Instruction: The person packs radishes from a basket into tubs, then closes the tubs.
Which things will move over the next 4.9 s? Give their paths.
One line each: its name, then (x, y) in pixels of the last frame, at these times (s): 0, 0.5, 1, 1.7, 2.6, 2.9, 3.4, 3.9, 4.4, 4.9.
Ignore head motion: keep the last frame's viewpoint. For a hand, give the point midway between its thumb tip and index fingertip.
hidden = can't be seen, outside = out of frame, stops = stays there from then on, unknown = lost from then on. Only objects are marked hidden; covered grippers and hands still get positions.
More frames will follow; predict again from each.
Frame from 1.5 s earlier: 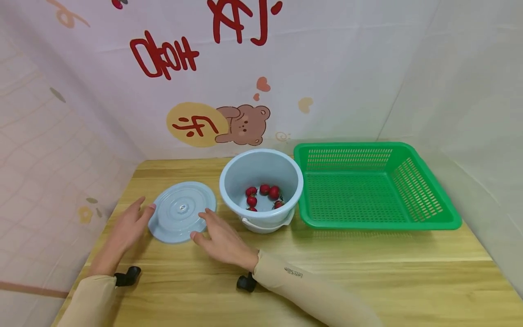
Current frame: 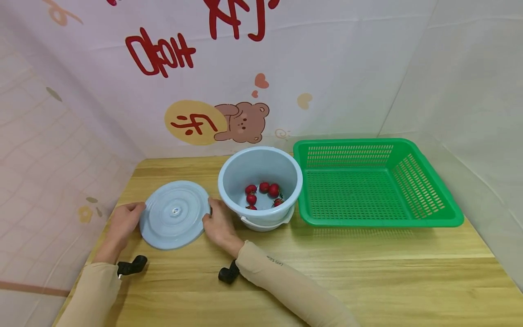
light blue round lid: (175, 213) (159, 216) (150, 216) (144, 211) (159, 201) (171, 195) (190, 190) (209, 183) (225, 178) (240, 174)
left hand: (140, 205) (126, 209) (117, 207) (106, 200) (118, 191) (127, 188) (144, 184) (160, 181) (175, 176) (188, 174)
right hand: (207, 204) (193, 206) (184, 205) (180, 202) (194, 194) (209, 188) (235, 179) (255, 172) (273, 166) (287, 162)

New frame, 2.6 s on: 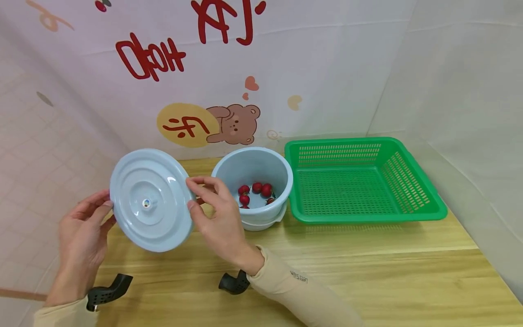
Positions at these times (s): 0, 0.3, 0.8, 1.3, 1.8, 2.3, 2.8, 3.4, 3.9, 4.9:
light blue round lid: (151, 201) (162, 195) (182, 189) (200, 183) (216, 177) (230, 173) (238, 171) (247, 171) (251, 174) (252, 178)
left hand: (110, 195) (119, 191) (136, 186) (152, 183) (167, 178) (181, 175) (189, 174) (200, 176) (207, 178) (210, 183)
right hand: (186, 195) (201, 188) (226, 179) (246, 172) (264, 166) (277, 161) (284, 159) (291, 160) (293, 163) (292, 167)

